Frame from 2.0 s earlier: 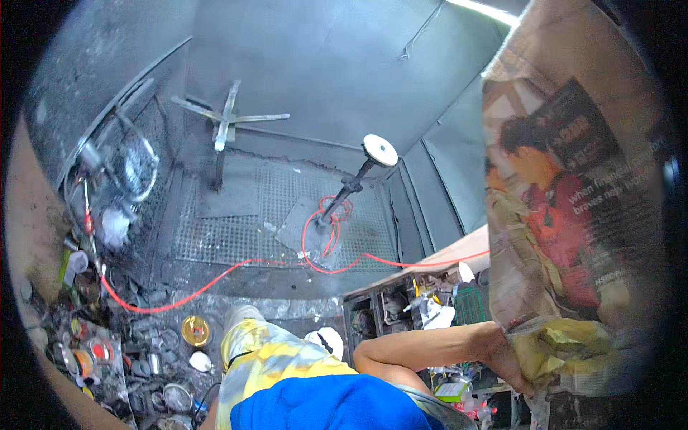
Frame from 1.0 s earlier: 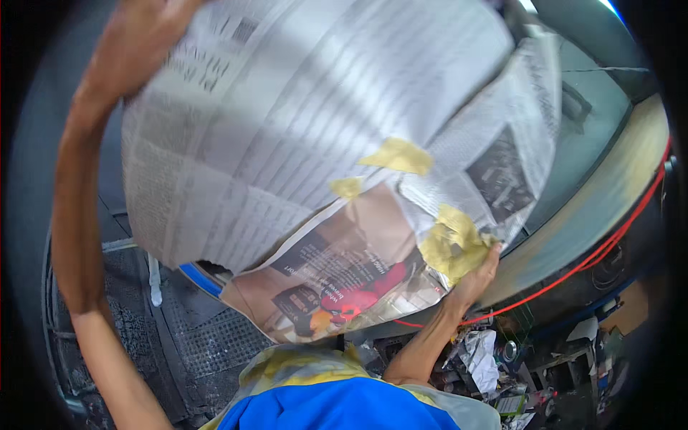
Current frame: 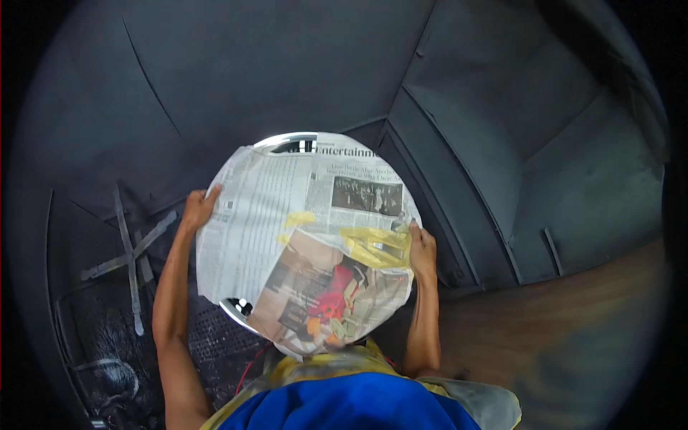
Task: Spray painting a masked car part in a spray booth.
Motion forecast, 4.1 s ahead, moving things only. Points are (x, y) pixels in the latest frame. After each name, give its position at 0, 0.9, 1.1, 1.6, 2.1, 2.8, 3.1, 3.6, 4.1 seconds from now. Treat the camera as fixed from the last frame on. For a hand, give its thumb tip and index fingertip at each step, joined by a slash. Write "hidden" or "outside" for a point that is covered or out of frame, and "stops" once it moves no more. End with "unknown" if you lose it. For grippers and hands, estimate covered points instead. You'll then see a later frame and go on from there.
newspaper-masked wheel rim: (308, 241) (319, 251) (334, 255) (349, 259) (358, 258) stops
left hand: (220, 188)/(216, 205) (221, 317)/(237, 328) (325, 384)/(332, 396) (411, 397)/(413, 401) (473, 329)/(472, 337) (446, 397)/(450, 397) (450, 421)/(448, 422) outside unknown
right hand: (415, 226)/(409, 241) (447, 252)/(435, 255) (465, 252)/(451, 258) (484, 273)/(472, 280) (501, 316)/(499, 318) (481, 328)/(478, 326) (467, 362)/(465, 359) outside outside

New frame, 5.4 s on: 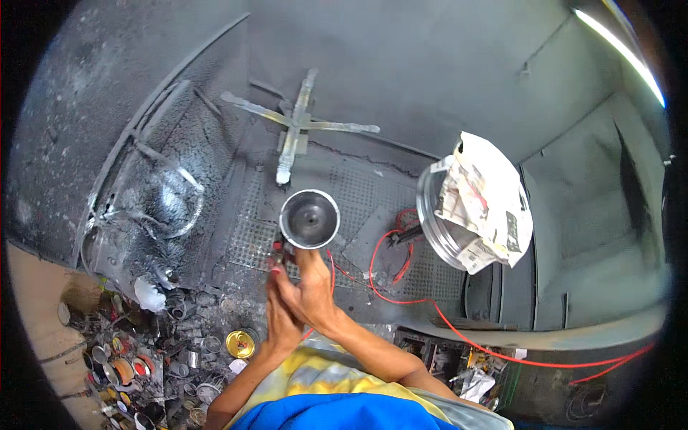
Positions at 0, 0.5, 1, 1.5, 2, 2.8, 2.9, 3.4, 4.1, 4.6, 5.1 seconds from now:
metal spray gun with paint cup: (298, 236) (494, 217) (584, 240) (607, 247) (599, 257) (583, 202) (580, 186) (566, 148) (557, 127) (555, 161) (530, 229)
left hand: (309, 300)/(277, 269) (490, 317)/(492, 293) (576, 318)/(575, 317) (591, 323)/(591, 319) (589, 323)/(590, 318) (589, 241)/(586, 234) (587, 225)/(585, 216) (568, 183)/(571, 175) (553, 159)/(553, 147) (522, 142)/(523, 141) (525, 151)/(525, 159)
right hand: (277, 268)/(290, 234) (525, 264)/(525, 245) (612, 293)/(609, 281) (627, 297)/(624, 286) (621, 298)/(617, 286) (611, 209)/(603, 198) (608, 191)/(599, 181) (589, 143)/(578, 136) (573, 113)/(560, 107) (565, 122)/(558, 123) (551, 195)/(548, 195)

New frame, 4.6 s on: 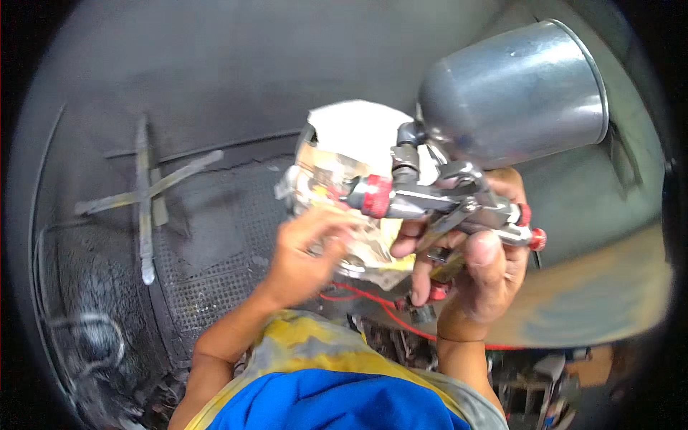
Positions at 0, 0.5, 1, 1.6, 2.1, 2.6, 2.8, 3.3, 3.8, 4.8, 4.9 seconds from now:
newspaper-masked wheel rim: (360, 177) (360, 177) (364, 186) (364, 190) (365, 194) stops
metal spray gun with paint cup: (464, 185) (464, 218) (474, 221) (463, 214) (457, 219) (453, 224) (452, 223) (455, 217) (454, 219) (445, 208) (447, 203)
left hand: (352, 234)/(357, 221) (395, 166)/(401, 180) (360, 180)/(343, 175) (356, 202)/(337, 197) (384, 227)/(369, 222) stops
right hand: (480, 236)/(456, 178) (464, 238)/(461, 229) (474, 237)/(470, 228) (468, 230)/(461, 221) (464, 232)/(458, 225) (462, 235)/(455, 229) (461, 235)/(455, 228) (462, 229)/(457, 222) (460, 230)/(455, 223) (450, 219)/(445, 215) (451, 214)/(446, 210)

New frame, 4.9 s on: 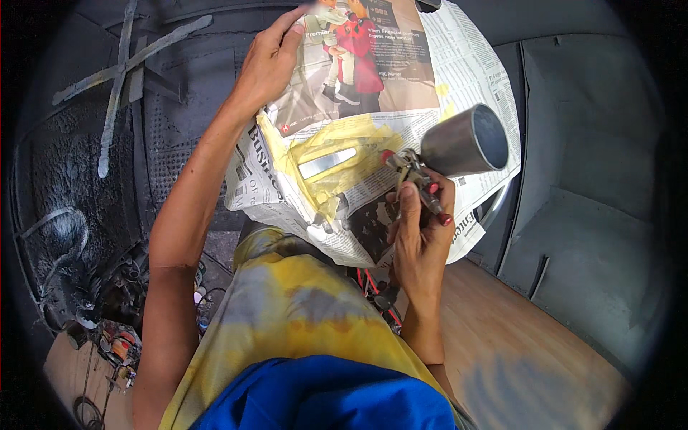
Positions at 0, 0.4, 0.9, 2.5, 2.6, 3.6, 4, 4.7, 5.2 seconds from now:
newspaper-masked wheel rim: (380, 120) (380, 121) (381, 122) (395, 124) stops
metal spray gun with paint cup: (430, 170) (416, 206) (400, 215) (401, 204) (401, 204) (399, 213) (399, 209) (398, 214) (400, 221)
right hand: (407, 189)/(410, 181) (400, 232)/(408, 219) (375, 244)/(386, 226) (377, 237)/(389, 211) (379, 237)/(391, 211) (382, 246)/(391, 222) (377, 241)/(388, 215) (376, 247)/(387, 222) (376, 252)/(388, 229)

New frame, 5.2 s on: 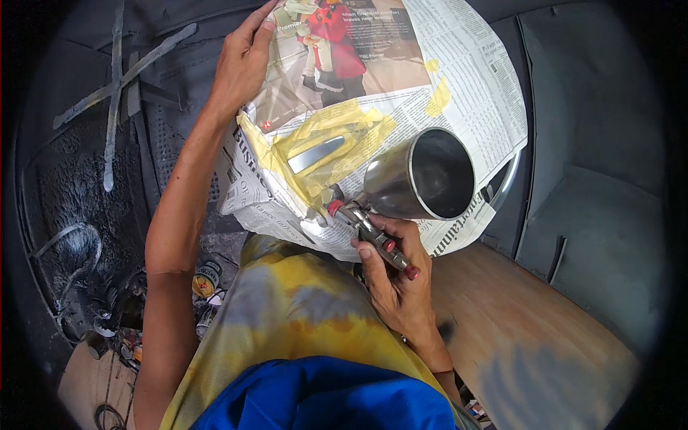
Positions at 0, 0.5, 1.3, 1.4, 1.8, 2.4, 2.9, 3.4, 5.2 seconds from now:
metal spray gun with paint cup: (382, 213) (407, 210) (437, 206) (429, 205) (407, 213) (389, 221) (421, 210) (442, 208) (396, 222)
right hand: (357, 248)/(370, 222) (382, 242)/(392, 221) (416, 230)/(423, 216) (409, 232)/(417, 217) (385, 245)/(395, 226) (364, 257)/(376, 231) (398, 238)/(409, 222) (415, 234)/(427, 219) (375, 256)/(385, 233)

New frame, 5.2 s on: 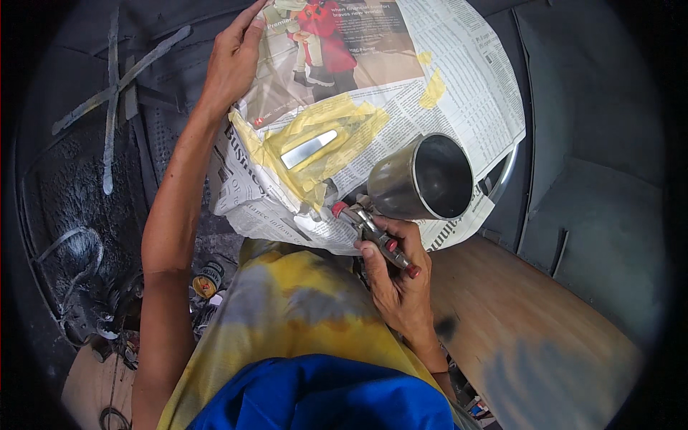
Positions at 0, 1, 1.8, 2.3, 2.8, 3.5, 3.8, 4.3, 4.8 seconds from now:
newspaper-masked wheel rim: (371, 103) (370, 102) (372, 104) (374, 104) (379, 105) (396, 103) (396, 76) (467, 1) (429, 61)
metal spray gun with paint cup: (384, 213) (423, 204) (408, 214) (447, 207) (417, 221) (402, 274) (352, 282) (206, 146) outside
left hand: (263, 21)/(268, 4) (261, 21)/(265, 4) (263, 19)/(268, 3) (264, 19)/(267, 3) (264, 16)/outside (257, 4)/outside outside outside (514, 185)/(513, 197)
right hand: (363, 247)/(373, 224) (398, 234)/(410, 218) (380, 246)/(392, 224) (421, 231)/(430, 218) (393, 252)/(402, 233) (364, 309)/(384, 285) (285, 299)/(322, 281) (147, 103)/(195, 132) outside

